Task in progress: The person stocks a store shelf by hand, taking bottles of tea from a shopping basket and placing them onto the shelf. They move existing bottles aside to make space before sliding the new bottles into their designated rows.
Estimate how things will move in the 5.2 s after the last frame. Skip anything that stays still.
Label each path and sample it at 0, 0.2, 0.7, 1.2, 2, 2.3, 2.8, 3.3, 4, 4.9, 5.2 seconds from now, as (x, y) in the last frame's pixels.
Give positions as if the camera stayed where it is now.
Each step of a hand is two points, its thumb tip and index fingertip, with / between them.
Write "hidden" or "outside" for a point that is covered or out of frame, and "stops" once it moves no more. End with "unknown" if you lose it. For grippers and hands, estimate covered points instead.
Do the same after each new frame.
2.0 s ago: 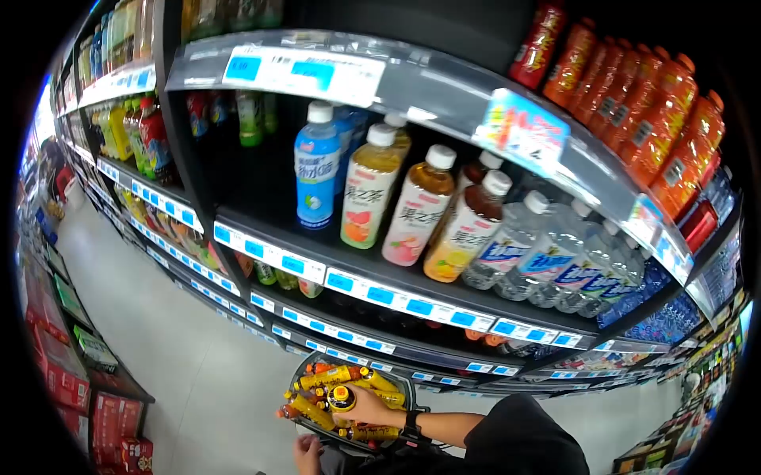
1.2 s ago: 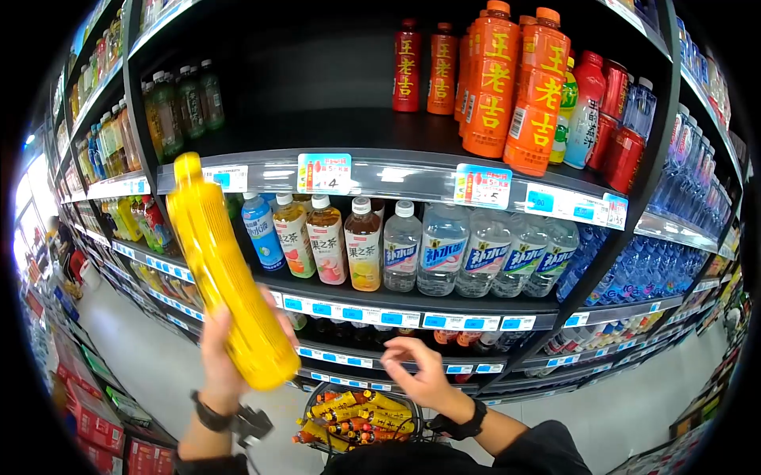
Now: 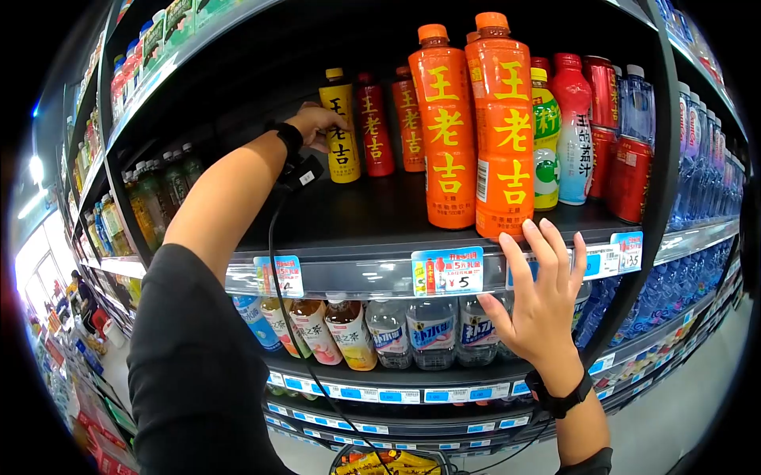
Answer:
yellow herbal tea bottle: (340, 128) (344, 131) (351, 130) (352, 129) (268, 250) stops
yellow herbal tea bottle: hidden hidden hidden hidden hidden hidden outside (389, 474) hidden hidden (412, 473)
left hand: (350, 123)/(343, 120) (354, 125)/(346, 122) (359, 126)/(350, 121) (363, 127)/(353, 124) (227, 409)/(222, 396) (265, 472)/(264, 468) outside outside outside outside outside
right hand: (484, 291)/(505, 239) (482, 290)/(504, 240) (479, 288)/(505, 238) (481, 288)/(504, 238) (489, 285)/(498, 241) (482, 350)/(480, 319) outside/(372, 470) outside/(383, 468) (388, 472)/(389, 468) (389, 468)/(392, 467) (397, 463)/(400, 458)

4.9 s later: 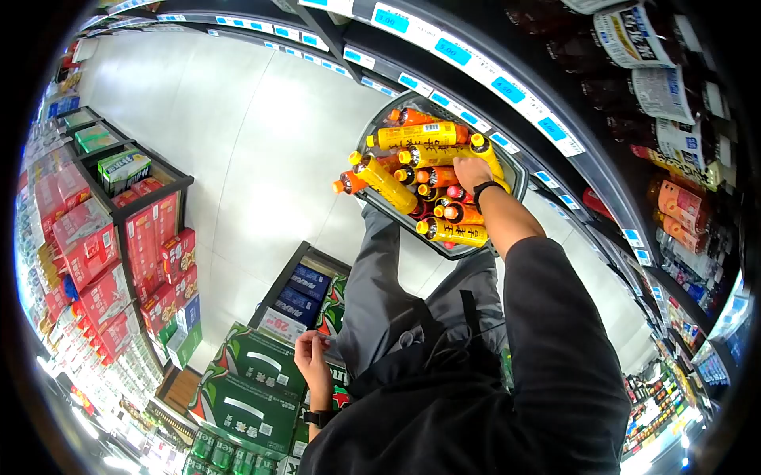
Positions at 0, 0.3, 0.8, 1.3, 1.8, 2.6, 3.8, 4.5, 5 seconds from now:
yellow herbal tea bottle: hidden (500, 202) (504, 195) (532, 260) hidden hidden hidden hidden hidden
left hand: (315, 333)/(318, 331) (335, 326)/(338, 324) (358, 322)/(360, 321) (451, 333)/(447, 316) outside/(628, 472) unknown
right hand: (463, 165)/(465, 164) (489, 172)/(496, 167) (512, 204)/(520, 195) (565, 293)/(570, 280) unknown

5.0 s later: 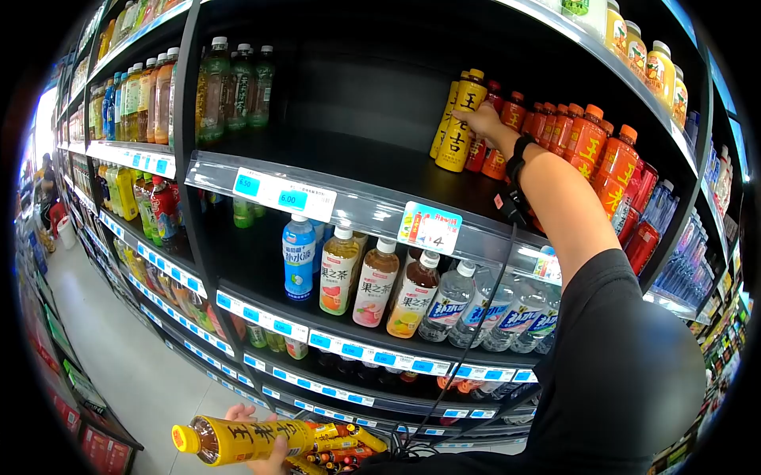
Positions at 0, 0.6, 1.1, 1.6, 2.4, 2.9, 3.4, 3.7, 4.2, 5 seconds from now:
yellow herbal tea bottle: (461, 122) (461, 128) (477, 128) (477, 128) (477, 128) (477, 128) (477, 128) (475, 105) (471, 114) (482, 131)
yellow herbal tea bottle: (247, 439) (264, 439) (317, 435) (605, 240) (506, 138) (502, 139) (529, 153) (529, 153) (529, 153) (497, 140)
left hand: (281, 432)/(235, 407) (302, 446)/(275, 422) (370, 453)/(340, 418) (587, 133)/(532, 157) (489, 117)/(481, 106) (497, 111)/(474, 95) (517, 114)/(523, 96) (466, 158)/(477, 151) (465, 159)/(469, 149) (482, 113)/(449, 87)
right hand: (453, 107)/(458, 107) (460, 75)/(477, 71) (446, 164)/(435, 151) (566, 252)/(576, 236) (557, 273)/(567, 256) stops

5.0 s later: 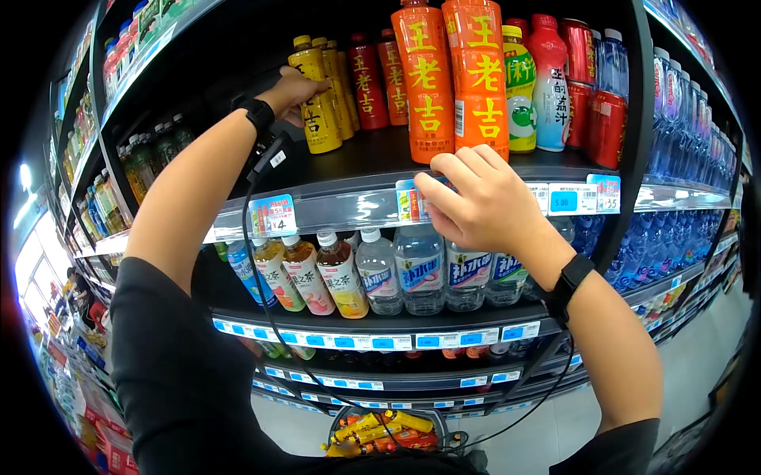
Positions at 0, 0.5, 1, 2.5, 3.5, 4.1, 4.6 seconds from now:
left hand: (326, 76)/(292, 72) (318, 80)/(294, 79) (230, 188)/(238, 167) (343, 411)/(341, 407) (345, 418)/(347, 414) (334, 447)/(334, 448) (345, 451)/(338, 454)
right hand: (436, 201)/(428, 180) (436, 201)/(428, 181) (422, 202)/(413, 182) (252, 340)/(253, 336) (268, 352)/(264, 352) (359, 434)/(358, 432) (412, 457)/(412, 455)

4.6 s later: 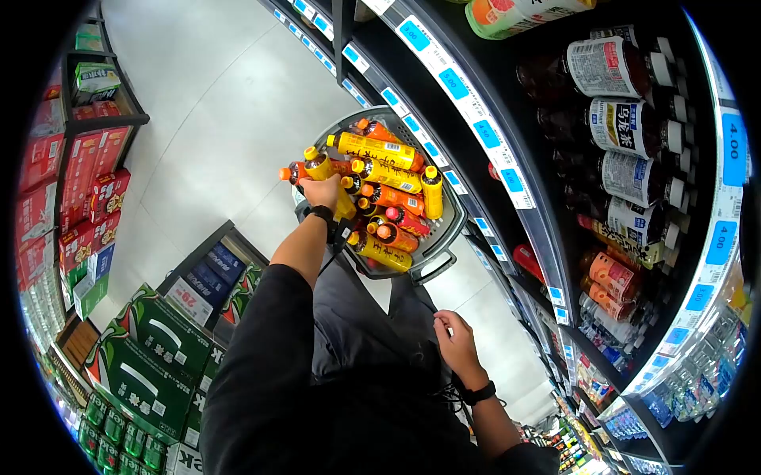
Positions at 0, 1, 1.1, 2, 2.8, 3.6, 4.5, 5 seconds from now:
yellow herbal tea bottle: (329, 184) (455, 304) (460, 313) (486, 338) outside outside outside hidden
yellow herbal tea bottle: (388, 176) (388, 176) (391, 176) (442, 229) hidden hidden hidden hidden
left hand: (332, 173)/(318, 169) (375, 174)/(378, 174) (363, 163)/(360, 161) (417, 208)/(410, 186) unknown
right hand: (438, 319)/(438, 312) (435, 310)/(448, 291) (439, 317)/(453, 301) (465, 349)/(476, 320) outside unknown

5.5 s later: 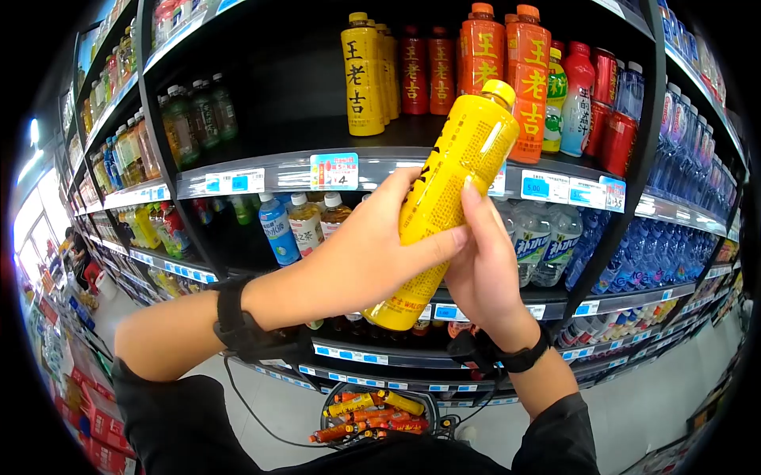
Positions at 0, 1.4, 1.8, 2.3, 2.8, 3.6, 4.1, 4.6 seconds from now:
yellow herbal tea bottle: (442, 208) (357, 80) (355, 92) hidden hidden hidden hidden (342, 103)
yellow herbal tea bottle: (382, 437) (382, 437) (382, 437) (382, 437) (382, 437) (381, 433) (351, 409) (301, 326)
left hand: (466, 244)/(438, 175) (381, 70)/(349, 69) (376, 74)/(365, 67) unknown
right hand: (467, 186)/(446, 161) (515, 331)/(508, 334) (504, 339)/(498, 341) unknown

